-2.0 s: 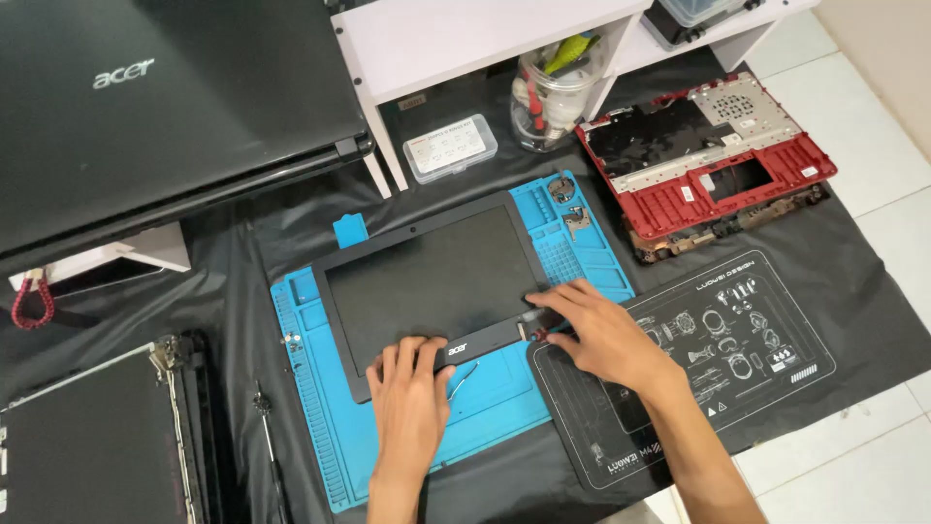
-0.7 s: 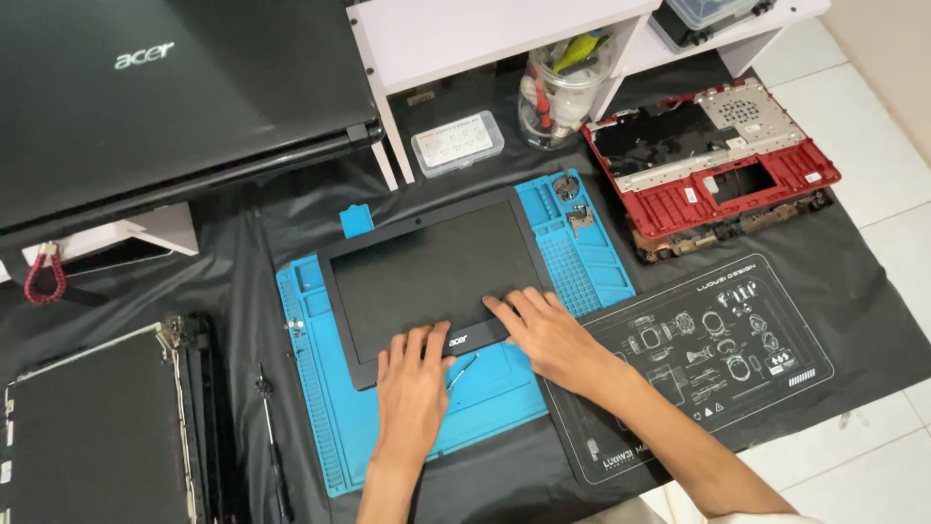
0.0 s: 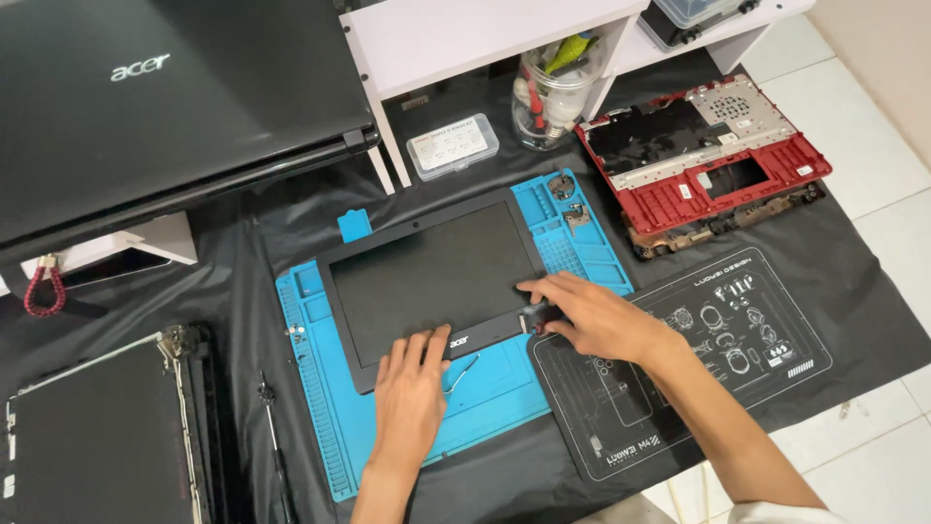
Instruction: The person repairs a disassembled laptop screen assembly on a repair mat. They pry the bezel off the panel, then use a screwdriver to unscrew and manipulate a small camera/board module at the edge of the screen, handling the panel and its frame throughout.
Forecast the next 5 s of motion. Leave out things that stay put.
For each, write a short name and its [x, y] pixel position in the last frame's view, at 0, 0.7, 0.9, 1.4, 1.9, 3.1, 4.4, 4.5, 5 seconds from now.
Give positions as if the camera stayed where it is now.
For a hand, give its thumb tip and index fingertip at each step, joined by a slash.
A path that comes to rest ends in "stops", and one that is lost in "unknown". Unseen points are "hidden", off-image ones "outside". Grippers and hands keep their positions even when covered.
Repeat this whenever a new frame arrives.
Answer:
left hand: [442, 365]/[443, 327] [419, 295]/[405, 261] [385, 267]/[398, 221] [399, 238]/[401, 215] [405, 239]/[402, 214] [404, 239]/[400, 218] [410, 233]/[404, 217] [402, 242]/[400, 217] [370, 254]/[350, 230]
right hand: [549, 333]/[520, 284] [432, 288]/[427, 253] [424, 276]/[426, 238] [421, 276]/[422, 233] [420, 277]/[421, 234] [421, 279]/[419, 241] [418, 277]/[419, 238] [419, 276]/[420, 234] [419, 275]/[423, 226]

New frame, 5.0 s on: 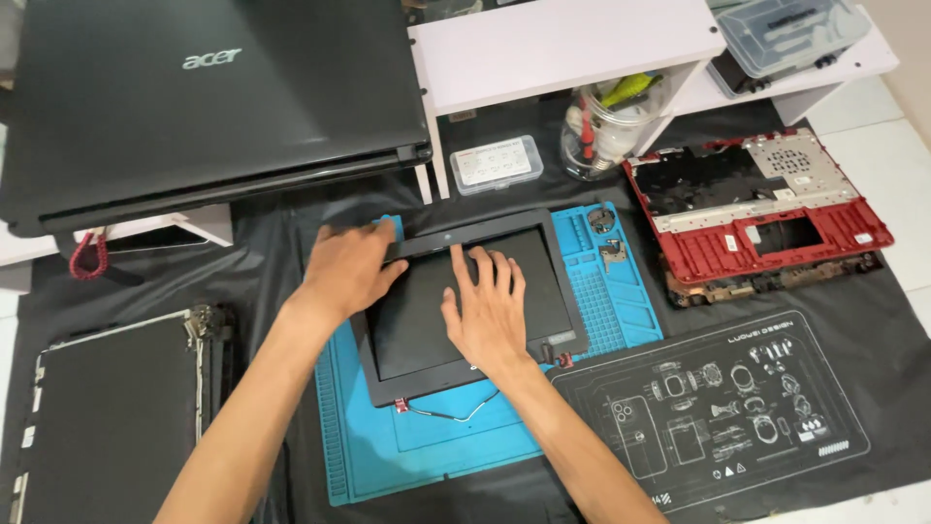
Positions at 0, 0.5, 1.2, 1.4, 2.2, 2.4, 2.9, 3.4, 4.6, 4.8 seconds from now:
black Acer screen bezel: [465, 307] [462, 306] [453, 317] [462, 317] [486, 316] [473, 318] [509, 314] [719, 239] [759, 217] [759, 217]
left hand: [401, 266]/[384, 240] [355, 325]/[358, 324] [365, 342]/[382, 327] [336, 348]/[387, 325] [369, 356]/[388, 349] [351, 366]/[372, 356] [389, 354]/[407, 344] [618, 282]/[611, 252] [603, 229]/[607, 203] [607, 231]/[610, 202]
right hand: [447, 293]/[457, 245] [448, 292]/[456, 246] [469, 363]/[469, 336] [509, 388]/[507, 358] [534, 408]/[522, 359] [527, 430]/[535, 366] [657, 358]/[653, 332] [867, 273]/[875, 258] [697, 265]/[700, 269] [607, 305]/[605, 295]

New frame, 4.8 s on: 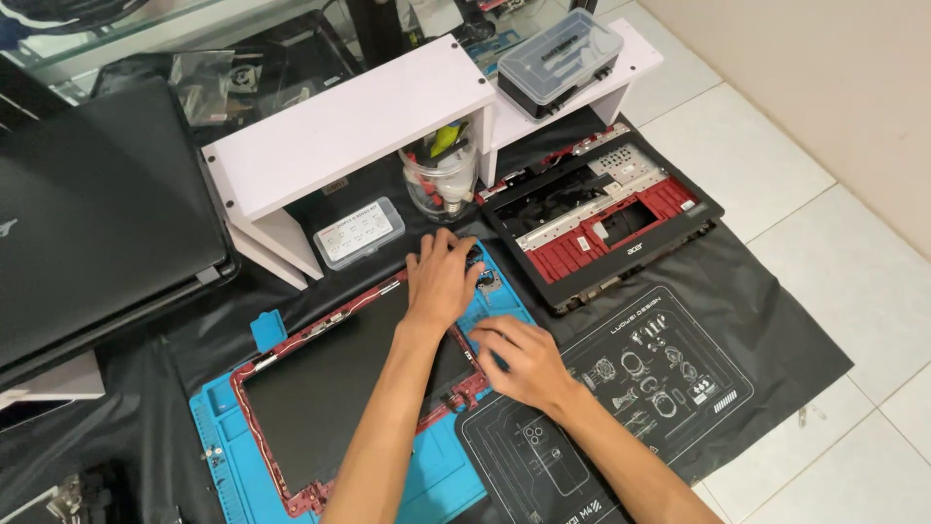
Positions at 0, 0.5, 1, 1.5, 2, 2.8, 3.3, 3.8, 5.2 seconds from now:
small metal hinge: [474, 256] [463, 260] [439, 363] [393, 417] [391, 418] [399, 431] [394, 431] [395, 443] [482, 406]
left hand: [478, 269]/[472, 242] [472, 271]/[464, 254] [424, 365]/[420, 363] [377, 421]/[376, 419] [372, 423]/[376, 402] [375, 423]/[386, 426] [375, 427]/[376, 426] [374, 430]/[380, 434] [456, 386]/[460, 375]
right hand: [485, 344]/[477, 337] [497, 327]/[486, 320] [451, 371]/[448, 337] [401, 425]/[393, 404] [402, 419]/[398, 402] [405, 428]/[396, 408] [398, 442]/[383, 422] [404, 455]/[397, 436] [501, 428]/[502, 415]

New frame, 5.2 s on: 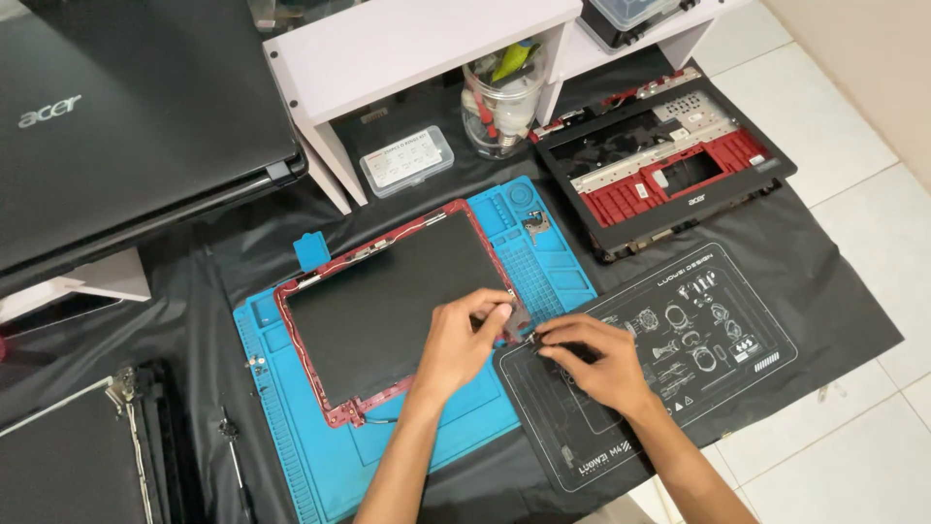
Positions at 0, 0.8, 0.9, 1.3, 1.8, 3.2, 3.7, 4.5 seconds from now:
left hand: [504, 307]/[507, 298] [500, 322]/[499, 308] [498, 327]/[498, 313] [498, 339]/[500, 328] [489, 340]/[502, 321] [498, 350]/[498, 339] [496, 344]/[508, 317] [495, 344]/[507, 322]
right hand: [544, 353]/[547, 340] [539, 346]/[536, 333] [539, 346]/[536, 333] [537, 345]/[533, 332] [536, 345]/[524, 321] stops

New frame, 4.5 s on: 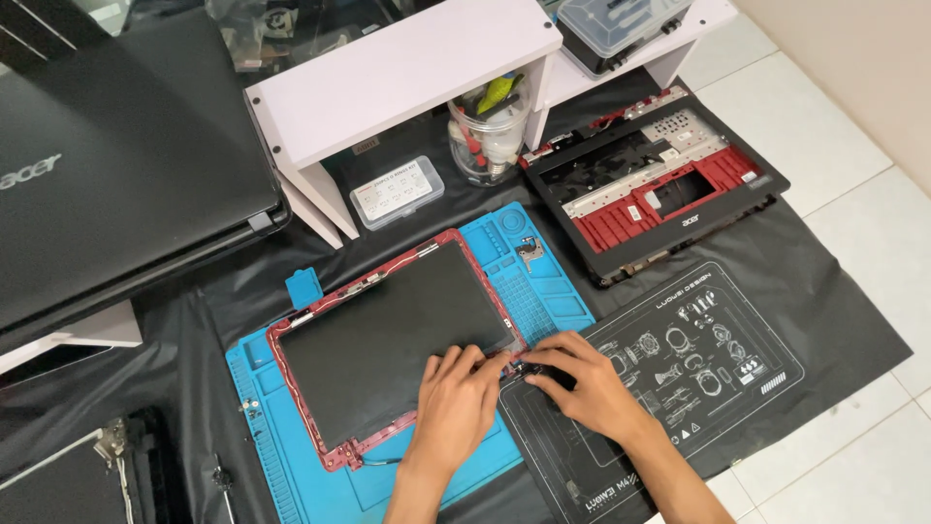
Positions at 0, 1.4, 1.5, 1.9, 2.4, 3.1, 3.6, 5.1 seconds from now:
black-handled screwdriver: [225, 495] [225, 495] [225, 495] [225, 495] [225, 495] [225, 495] outside outside
left hand: [493, 381]/[504, 357] [368, 422]/[351, 393] [341, 439]/[318, 414] [321, 443]/[300, 419] [310, 444]/[297, 422] outside outside outside
right hand: [529, 382]/[524, 359] [525, 382]/[513, 342] [525, 383]/[513, 343] [522, 376]/[509, 341] [517, 379]/[505, 343] [506, 384]/[505, 345] [507, 383]/[504, 346] [510, 375]/[509, 343]

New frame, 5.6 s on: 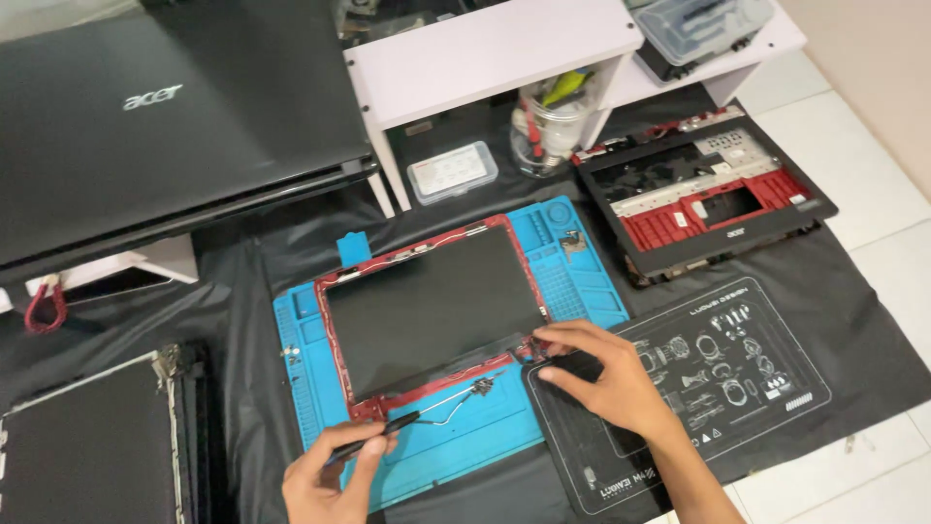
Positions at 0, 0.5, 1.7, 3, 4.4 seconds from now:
black-handled screwdriver: [407, 419] [478, 338] [500, 275] [533, 274] [558, 270]
left hand: [378, 440]/[377, 428] [434, 352]/[436, 337] [447, 287]/[448, 281] [476, 285]/[465, 278] [514, 282]/[500, 280]
right hand: [545, 369]/[542, 328] [551, 339]/[547, 327] [553, 308]/[564, 302] [554, 311]/[560, 303] [564, 342]/[553, 332]

